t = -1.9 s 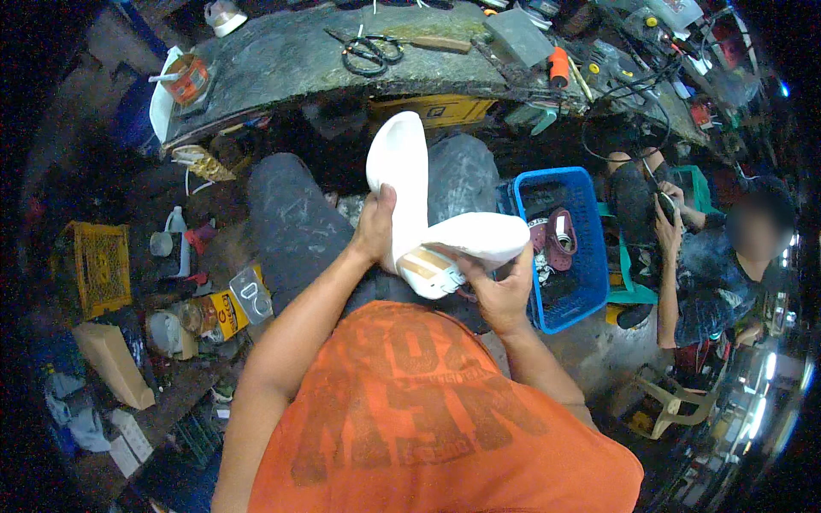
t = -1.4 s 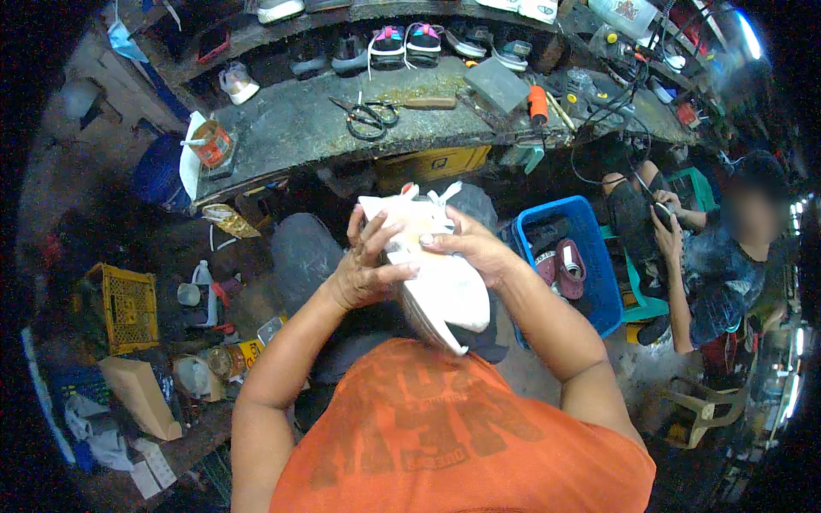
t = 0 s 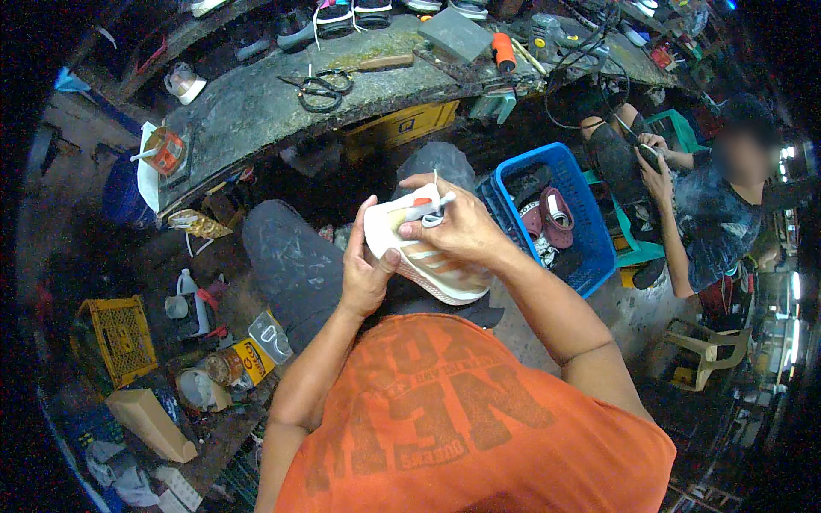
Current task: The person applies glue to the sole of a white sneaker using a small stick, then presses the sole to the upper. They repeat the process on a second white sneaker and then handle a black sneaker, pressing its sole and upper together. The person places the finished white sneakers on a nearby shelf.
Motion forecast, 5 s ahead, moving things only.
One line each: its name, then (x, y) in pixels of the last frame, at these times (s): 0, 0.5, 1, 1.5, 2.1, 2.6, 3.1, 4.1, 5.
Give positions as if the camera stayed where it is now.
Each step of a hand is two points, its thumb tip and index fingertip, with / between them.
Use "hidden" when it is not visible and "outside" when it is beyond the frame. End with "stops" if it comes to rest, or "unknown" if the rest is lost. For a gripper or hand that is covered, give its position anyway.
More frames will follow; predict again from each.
white sneaker upper with tan stripes: (434, 246) (427, 255) (427, 258) (503, 237) (345, 160) (363, 163) (308, 226) (226, 102) (225, 116)
white sneaker sole: (410, 269) (405, 274) (402, 278) (375, 235) (305, 166) (316, 183) (288, 248) (237, 117) (235, 142)
phone in a red case: (151, 55) (151, 55) (151, 55) (151, 55) (151, 55) (151, 55) (151, 55) (151, 55) (114, 154)
left hand: (400, 252)/(371, 198) (351, 216)/(380, 194) (359, 225)/(380, 203) (276, 209)/(311, 178) (320, 153)/(301, 137) (335, 185)/(308, 160) (315, 262)/(281, 222) (258, 127)/(216, 136) (145, 263)/(151, 223)
right hand: (400, 233)/(410, 189) (408, 254)/(419, 200) (426, 260)/(425, 220) (494, 237)/(504, 190) (345, 190)/(347, 143) (367, 183)/(366, 158) (318, 236)/(314, 208) (314, 127)/(321, 149) (161, 164)/(143, 104)

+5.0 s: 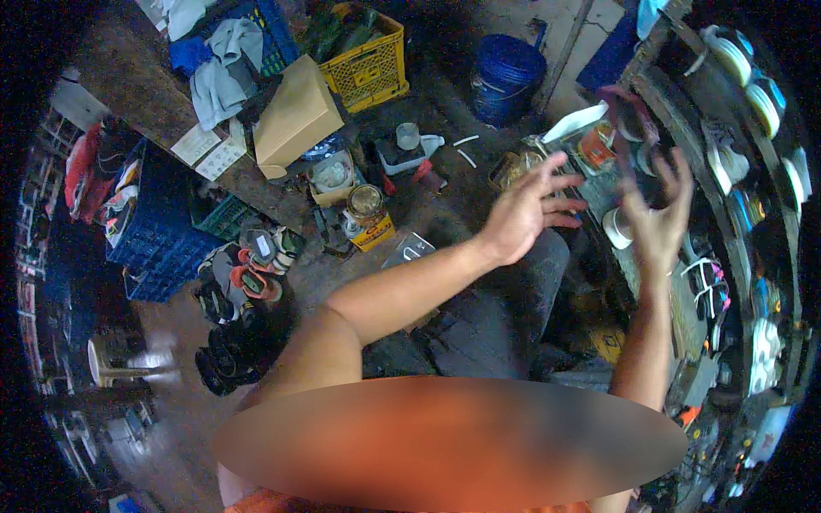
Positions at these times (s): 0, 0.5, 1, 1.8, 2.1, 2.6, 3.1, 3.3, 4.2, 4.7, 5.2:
white sneaker upper with tan stripes: (638, 134) (638, 134) (638, 134) (638, 134) (638, 136) (638, 148) (608, 283) (590, 320) (561, 369) (551, 359) (540, 358)
white sneaker sole: (634, 151) (634, 151) (634, 151) (634, 151) (628, 147) (626, 147) (576, 283) (566, 318) (542, 362) (536, 349) (523, 346)
phone in a red case: (631, 121) (326, 129) (269, 105) stops
left hand: (543, 168)/(562, 160) (301, 129)/(310, 121) (282, 121)/(265, 115) (289, 136)/(278, 128) (464, 264)/(469, 260) (520, 319)/(529, 296) (590, 249)/(595, 240) (602, 311)/(605, 275) (586, 350)/(595, 322) (563, 346)/(579, 321) (549, 342)/(566, 319)
right hand: (623, 180)/(668, 151) (518, 276)/(557, 230) (558, 347)/(571, 335) (672, 242)/(660, 247) (635, 150)/(654, 147) (656, 157)/(658, 164) (591, 363)/(606, 357) (593, 394)/(619, 373) (569, 367)/(595, 353) (556, 368)/(581, 354) (539, 369)/(558, 347)

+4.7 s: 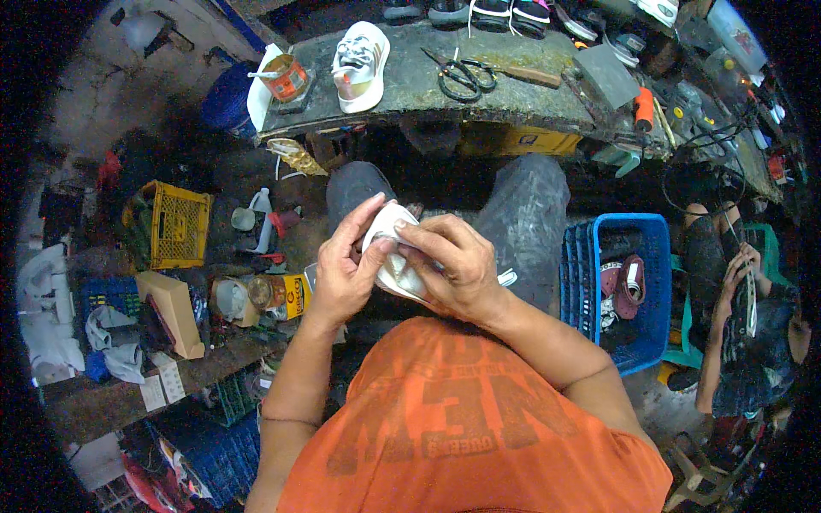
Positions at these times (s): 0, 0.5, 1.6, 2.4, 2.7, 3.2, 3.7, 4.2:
white sneaker upper with tan stripes: (400, 254) (395, 262) (446, 242) (430, 294) (432, 313) (425, 333) (433, 323) (431, 311)
white sneaker sole: (381, 263) (374, 271) (416, 249) (392, 295) (387, 333) (387, 346) (391, 337) (393, 313)
left hand: (387, 237)/(383, 202) (377, 248)/(371, 216) (439, 251)/(435, 199) (435, 344)/(413, 249) (439, 368)/(387, 301) (399, 399)/(397, 314) (399, 375)/(385, 345) (408, 362)/(395, 293)
right hand: (410, 256)/(402, 225) (404, 270)/(386, 244) (433, 261)/(444, 197) (445, 312)/(427, 270) (441, 345)/(441, 333) (422, 368)/(413, 324) (415, 362)/(427, 327) (429, 339)/(423, 290)

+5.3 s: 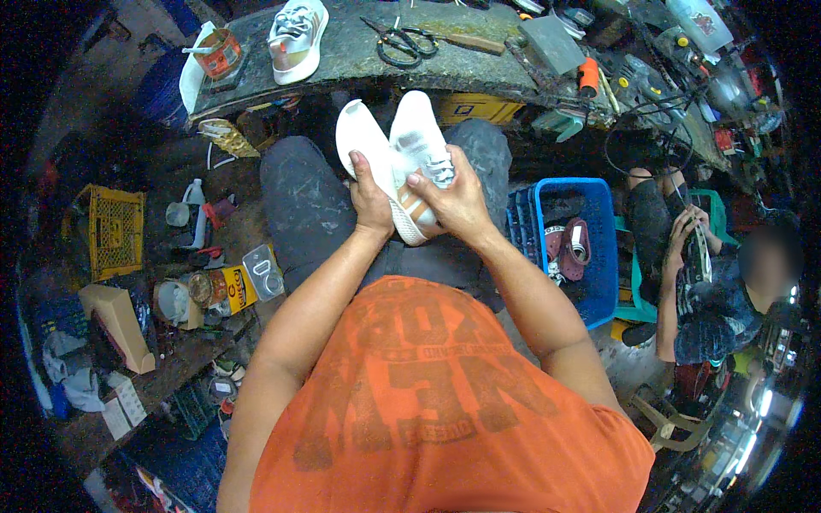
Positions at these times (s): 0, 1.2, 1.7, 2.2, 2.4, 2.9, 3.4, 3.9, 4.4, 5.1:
white sneaker upper with tan stripes: (421, 160) (450, 177) (447, 206) (427, 197) (428, 191) (446, 208) (441, 219) (436, 219) (419, 217) (387, 210)
white sneaker sole: (369, 164) (422, 207) (426, 227) (410, 234) (418, 241) (425, 237) (418, 235) (412, 236) (356, 213) (317, 209)
left hand: (348, 153)/(389, 143) (396, 142)/(381, 105) (405, 176)/(393, 142) (352, 161)/(382, 139) (356, 159)/(386, 139) (398, 185)/(397, 137) (391, 175)/(396, 145) (374, 169)/(394, 144) (329, 283)/(374, 158) (304, 306)/(306, 158)
right hand: (409, 179)/(431, 153) (441, 185)/(458, 113) (424, 186)/(446, 159) (421, 216)/(453, 167) (426, 208)/(450, 172) (426, 188)/(472, 135) (418, 186)/(455, 138) (418, 200)/(449, 157) (418, 246)/(446, 175) (388, 278)/(398, 246)

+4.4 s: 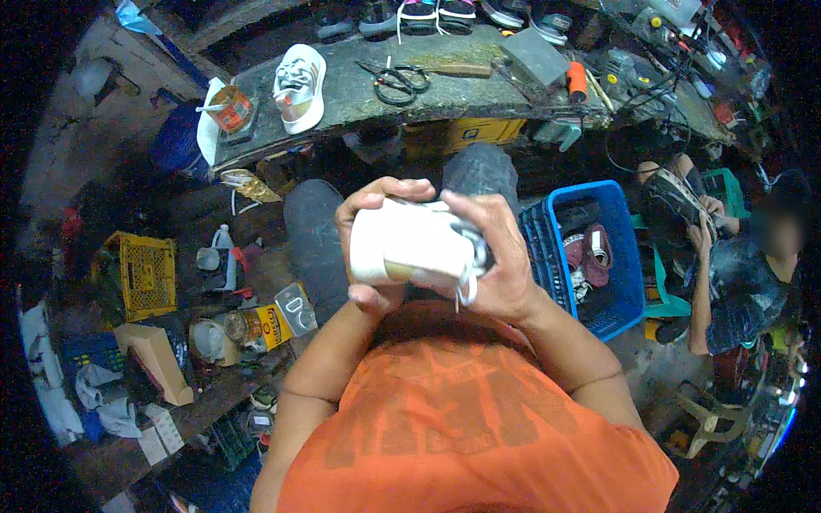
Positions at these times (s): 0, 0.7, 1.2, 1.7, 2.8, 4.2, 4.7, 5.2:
white sneaker upper with tan stripes: (426, 244) (398, 240) (407, 237) (403, 250) (460, 194) (417, 63) stops
white sneaker sole: (368, 246) (334, 246) (362, 225) (366, 238) (327, 208) (375, 199) (379, 195) (342, 169)
left hand: (349, 307)/(379, 196) (329, 328)/(320, 203) (315, 212)/(354, 175) (345, 219)/(372, 184) (231, 195)/(252, 162) (370, 214)/(348, 174) (371, 202)/(350, 167) (328, 182)/(299, 152)
right hand: (430, 270)/(444, 204) (405, 301)/(410, 272) (423, 252)/(433, 230) (423, 258)/(426, 231) (460, 227)/(480, 194) (470, 197)/(481, 204) (468, 198)/(481, 205) (454, 150)/(458, 150)

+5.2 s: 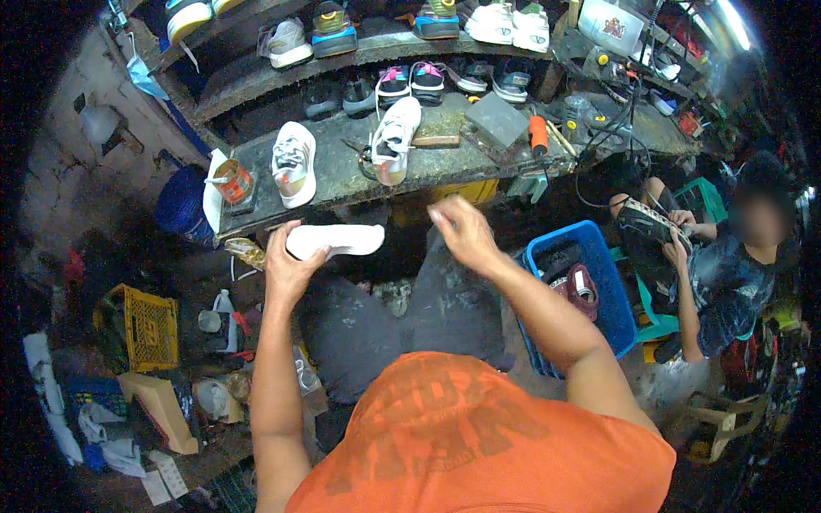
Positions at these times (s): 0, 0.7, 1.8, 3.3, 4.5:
white sneaker upper with tan stripes: (395, 140) (436, 147) (411, 214) (412, 214) (249, 157)
white sneaker sole: (335, 240) (341, 223) (397, 238) (389, 225) (277, 191)
left hand: (324, 251)/(297, 225) (325, 281)/(302, 255) (414, 272)/(399, 243) (405, 269)/(393, 244) (269, 230)/(245, 211)
right hand: (432, 217)/(436, 216) (506, 165)/(474, 152) (433, 266)/(436, 245) (413, 261)/(426, 214) (481, 248)/(477, 251)

